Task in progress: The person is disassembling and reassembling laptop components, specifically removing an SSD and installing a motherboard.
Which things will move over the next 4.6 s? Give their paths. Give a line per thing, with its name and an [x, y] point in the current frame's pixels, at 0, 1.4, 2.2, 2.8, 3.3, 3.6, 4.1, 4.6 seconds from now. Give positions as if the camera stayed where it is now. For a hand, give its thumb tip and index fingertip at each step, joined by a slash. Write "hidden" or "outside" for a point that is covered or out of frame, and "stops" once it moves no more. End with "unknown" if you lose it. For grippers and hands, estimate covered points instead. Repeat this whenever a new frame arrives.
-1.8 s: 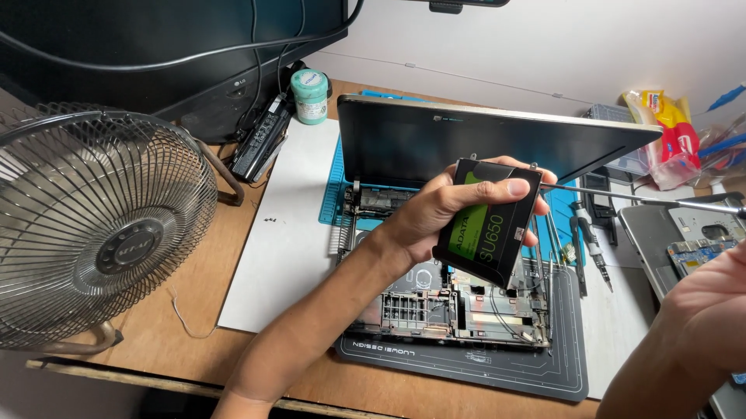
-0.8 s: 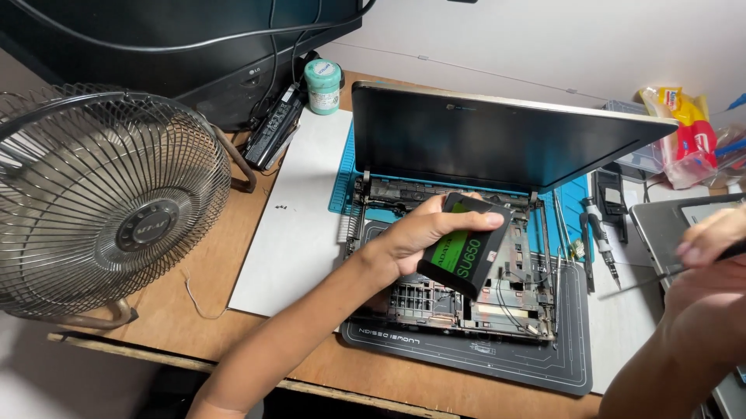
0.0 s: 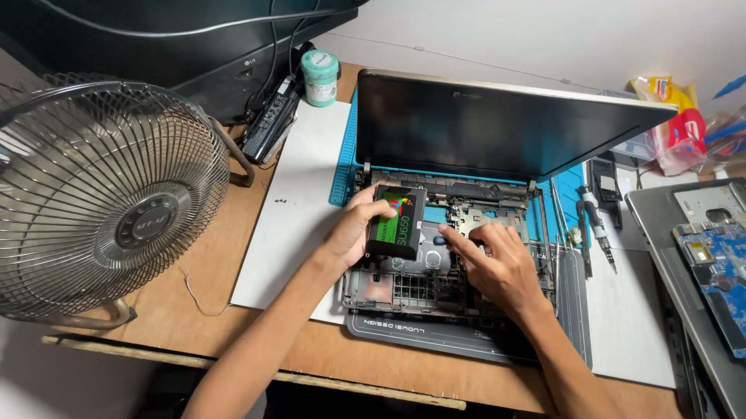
black and green ADATA SSD: [395, 221] [328, 185] [312, 159] [320, 157] stops
long screwdriver with black and blue handle: [480, 247] [457, 272] [456, 275] [454, 269] [449, 264] stops
left hand: [392, 213]/[399, 191] [328, 178]/[332, 168] [301, 150]/[293, 139] [343, 174]/[305, 138] [336, 183]/[315, 149] [362, 178]/[357, 161] [419, 248]/[419, 214] [415, 253]/[422, 223]
right hand: [460, 248]/[445, 230] [446, 264]/[442, 249] [449, 267]/[443, 254] [449, 264]/[444, 251] stops

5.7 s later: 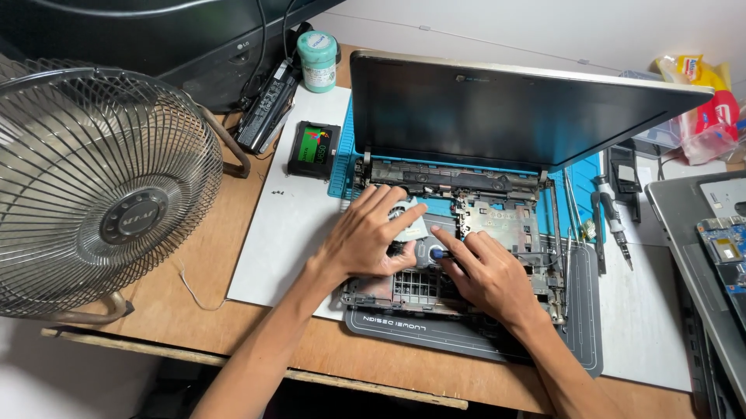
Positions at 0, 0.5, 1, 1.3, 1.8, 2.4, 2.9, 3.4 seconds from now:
long screwdriver with black and blue handle: [444, 254] [446, 253] [443, 247] [441, 231] [540, 200] [587, 254] [593, 262] [593, 262]
small silver laptop cooling fan: [407, 220] [326, 168] [315, 159] [320, 161] [314, 164] stops
blue laptop motherboard: [727, 262] [727, 262] [727, 262] [727, 262] [727, 262] [727, 262] [727, 262] outside
left hand: [407, 245]/[423, 211] [337, 177]/[324, 155] [332, 167]/[314, 149] [361, 175]/[346, 156] [424, 210]/[420, 201] [564, 228]/[551, 227] [698, 209]/[687, 195] [686, 226]/[680, 231]
right hand: [442, 257]/[433, 232] [445, 256]/[436, 234] [448, 252]/[442, 230] [462, 246]/[447, 225] [556, 230]/[556, 202] [591, 276]/[603, 256] outside outside

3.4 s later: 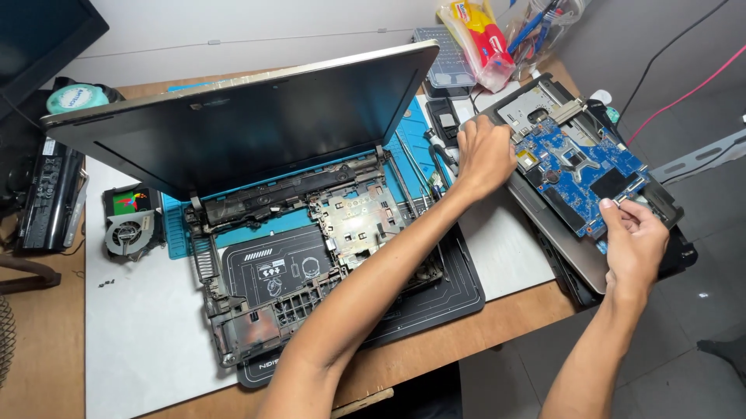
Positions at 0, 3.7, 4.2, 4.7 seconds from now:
blue laptop motherboard: [576, 169] [332, 259] [329, 265] [329, 278]
right hand: [608, 201]/[622, 201] [381, 236]/[382, 229] [379, 241]/[379, 233] [374, 251]/[378, 237]

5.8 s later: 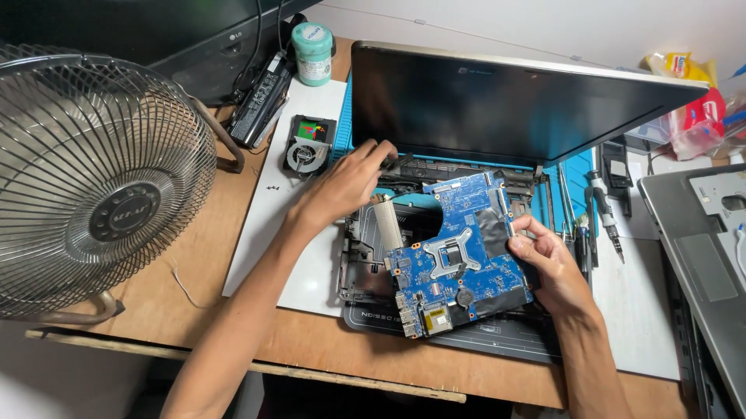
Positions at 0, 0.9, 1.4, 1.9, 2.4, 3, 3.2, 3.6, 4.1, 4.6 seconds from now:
blue laptop motherboard: [456, 255] [464, 256] [459, 255] [446, 262] [423, 231] [417, 235] [419, 234] [420, 229] [416, 230] [416, 236]
black laptop display cable: [388, 166] [420, 176] [392, 166] [358, 151] [357, 152] [358, 152] [361, 154] [369, 156] [378, 160] [378, 160]
left hand: [374, 173]/[393, 150] [427, 183]/[427, 177] [397, 165]/[397, 167] [353, 142]/[354, 136] [350, 144]/[346, 136] [352, 143]/[349, 140] [359, 146]/[355, 140] [370, 154]/[369, 149] [373, 156]/[378, 150] [373, 156]/[378, 150]
right hand: [514, 239]/[508, 232] [523, 239]/[517, 233] [521, 241]/[514, 235] [505, 240]/[501, 233] [477, 215]/[475, 209] [472, 222]/[469, 217] [475, 222]/[471, 217] [482, 221]/[479, 217] [475, 227]/[475, 223] [473, 231]/[473, 214]

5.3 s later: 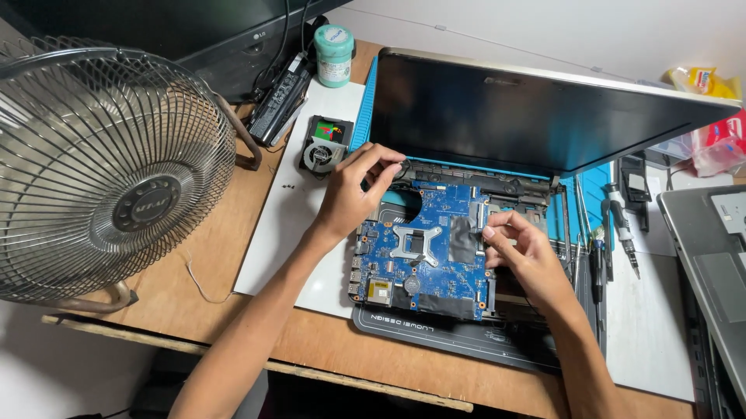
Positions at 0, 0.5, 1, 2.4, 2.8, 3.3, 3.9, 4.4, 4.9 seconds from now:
black laptop display cable: [403, 168] [398, 166] [391, 169] [398, 183] [377, 158] [379, 158] [386, 158] [395, 169] [406, 179]
left hand: [396, 164]/[402, 159] [391, 163]/[406, 151] [379, 177]/[400, 159] [398, 183]/[391, 183] [377, 159]/[373, 162] [380, 163]/[374, 161] [384, 169]/[382, 164] [392, 169]/[397, 165] [400, 178]/[402, 178]

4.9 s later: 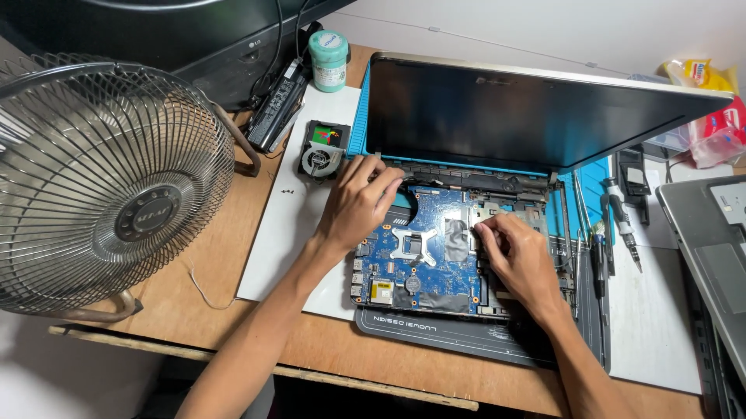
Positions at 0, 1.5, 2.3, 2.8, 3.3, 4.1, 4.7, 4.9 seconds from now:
blue laptop motherboard: [418, 247] [431, 262] [424, 249] [428, 250] [427, 249] [426, 249] [419, 248] [419, 248]
left hand: [397, 180]/[399, 180] [443, 239]/[464, 234] [412, 212]/[426, 209] [425, 232]/[437, 211] [425, 229]/[432, 208] [414, 215]/[423, 205] [361, 164]/[373, 159] [358, 165]/[372, 159]
right hand: [479, 228]/[479, 235] [566, 241]/[552, 234] [484, 220]/[480, 204] stops

